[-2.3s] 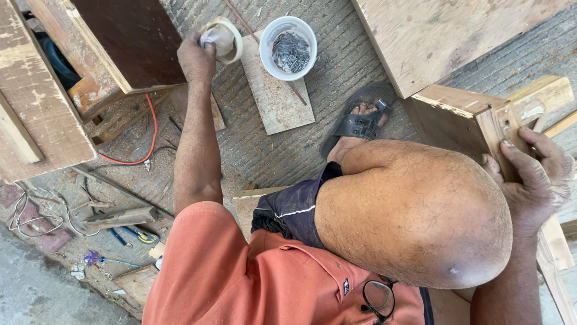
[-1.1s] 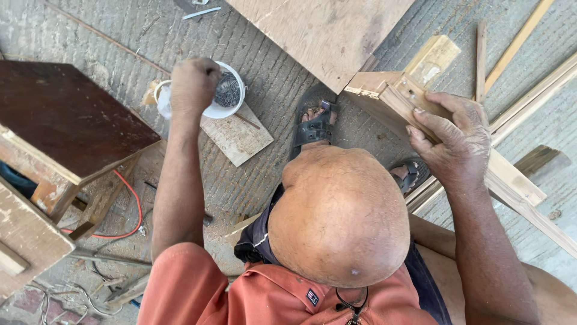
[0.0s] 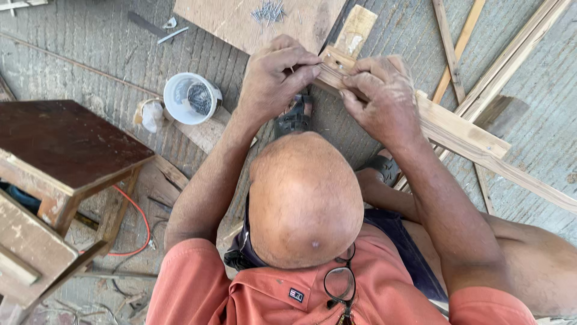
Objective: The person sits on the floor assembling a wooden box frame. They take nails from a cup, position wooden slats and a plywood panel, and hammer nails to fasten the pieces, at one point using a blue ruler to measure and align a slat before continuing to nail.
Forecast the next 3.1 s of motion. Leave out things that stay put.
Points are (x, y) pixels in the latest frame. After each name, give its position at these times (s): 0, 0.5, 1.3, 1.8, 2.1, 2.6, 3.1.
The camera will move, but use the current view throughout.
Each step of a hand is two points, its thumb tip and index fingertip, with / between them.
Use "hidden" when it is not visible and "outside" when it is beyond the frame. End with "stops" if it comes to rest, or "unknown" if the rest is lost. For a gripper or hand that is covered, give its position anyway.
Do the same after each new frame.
wooden box frame with plywood panel: (419, 122) (413, 128) (408, 118) (407, 121) (405, 121) (404, 125) (408, 125)
left hand: (317, 70)/(316, 59) (321, 72)/(321, 62) (323, 60)/(322, 53) (317, 58)/(320, 52) (321, 59)/(319, 52) (333, 59)/(325, 59) (332, 61)/(326, 61)
right hand: (345, 93)/(347, 84) (328, 78)/(338, 67) (327, 66)/(334, 58) (329, 67)/(335, 54) (330, 64)/(334, 59) (329, 65)/(332, 59) (338, 62)/(339, 54)

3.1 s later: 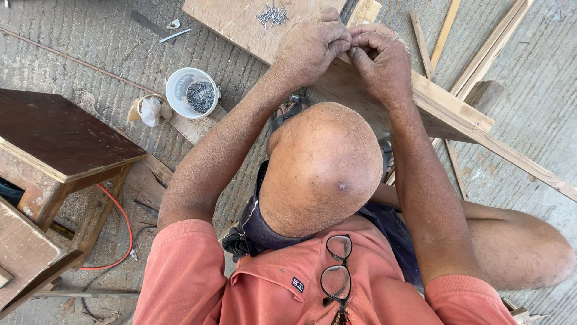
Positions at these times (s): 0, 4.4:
wooden box frame with plywood panel: (415, 107) (396, 94)
long thin wooden slat: (460, 125) (449, 109)
left hand: (348, 45)/(342, 46) (237, 176)/(238, 150)
right hand: (351, 50)/(351, 43) (336, 42)/(344, 35)

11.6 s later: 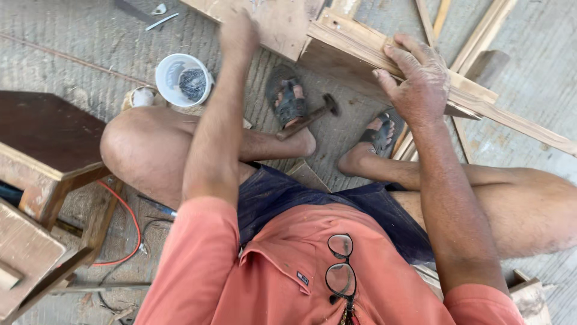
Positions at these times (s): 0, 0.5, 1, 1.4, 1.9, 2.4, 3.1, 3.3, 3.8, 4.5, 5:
hammer with wooden handle: (309, 117) (309, 117) (309, 117) (309, 117) (309, 117) (309, 117) (313, 115) (313, 113) (314, 113) (316, 97) (337, 86)
wooden box frame with plywood panel: (383, 65) (388, 66) (386, 65) (386, 65) (386, 71) (388, 75) (396, 77) (399, 76) (398, 75) (399, 82) (398, 83)
long thin wooden slat: (451, 93) (456, 96) (452, 95) (459, 104) (449, 94) (447, 93) (440, 84) (443, 88) (446, 89) (437, 90) (435, 92)
left hand: (258, 22)/(246, 22) (243, 5)/(238, 5) outside/(252, 6) outside (299, 16)/(301, 0) (338, 52)/(335, 30) (300, 121)/(298, 102) (304, 128)/(299, 111) (301, 123)/(301, 119) (302, 165)/(292, 128) (318, 145)/(309, 115)
right hand: (374, 76)/(386, 54) (380, 82)/(390, 64) (374, 84)/(384, 61) (381, 88)/(398, 66) (364, 71)/(376, 54) (353, 54)/(358, 42) (359, 35)/(369, 30) (355, 37)/(363, 34) (354, 41)/(361, 39) (348, 49)/(354, 46) (344, 53)/(356, 44)

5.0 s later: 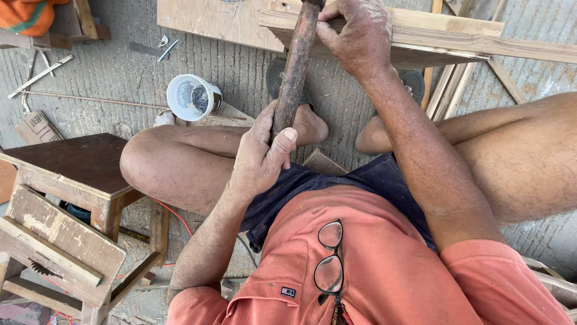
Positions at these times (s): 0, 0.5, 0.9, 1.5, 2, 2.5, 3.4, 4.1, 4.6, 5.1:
hammer with wooden handle: (297, 65) (291, 65) (279, 70) (279, 68) (287, 54) (273, 57) (275, 64) (275, 60) (262, 45) (257, 62)
wooden box frame with plywood panel: (383, 41) (384, 37) (377, 39) (381, 37) (382, 37) (384, 37) (375, 38) (374, 38) (373, 33) (372, 30)
left hand: (292, 128)/(285, 101) (287, 125)/(281, 96) (284, 123)/(277, 99) (283, 119)/(276, 95) (283, 117)/(273, 80) (273, 113)/(261, 80) (279, 112)/(266, 84) (273, 117)/(264, 85) (251, 127)/(233, 72) (256, 123)/(235, 74)
right hand: (317, 27)/(325, 15) (319, 25)/(323, 13) (326, 30)/(328, 10) (321, 24)/outside (323, 26)/(325, 6) (316, 36)/(322, 2) (352, 40)/(357, 21) (351, 41)/(352, 26) (342, 43)/(345, 31) (340, 45)/(341, 33)

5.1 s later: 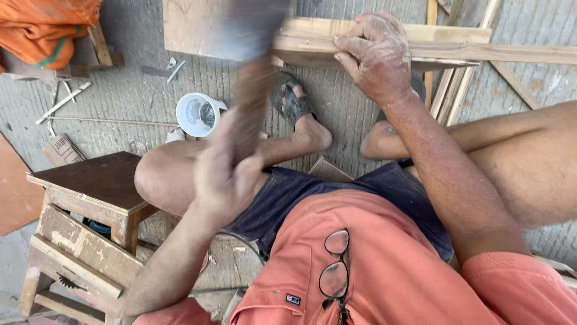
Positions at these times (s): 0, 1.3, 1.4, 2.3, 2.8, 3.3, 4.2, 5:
hammer with wooden handle: (252, 95) (259, 83) (255, 97) (319, 102) (313, 110) stops
wooden box frame with plywood panel: (370, 43) (367, 41) (364, 38) (355, 39) (362, 33) (366, 29) (367, 36) (356, 39)
long thin wooden slat: (424, 50) (441, 52) (442, 43) (497, 40) (476, 44) (474, 44) (473, 47) (453, 44)
left hand: (259, 142)/(238, 99) (257, 133)/(246, 109) (258, 141)/(249, 122) (317, 115)/(316, 109) (235, 27)/(231, 26) (240, 25)/(238, 27) (246, 32)/(240, 32) (319, 38)/(322, 30)
right hand: (339, 58)/(339, 48) (332, 56)/(335, 39) (330, 51)/(333, 9) (330, 25)/outside (385, 58)/(391, 25) (390, 56)/(394, 23) (392, 63)/(390, 27) (351, 53)/(356, 30)

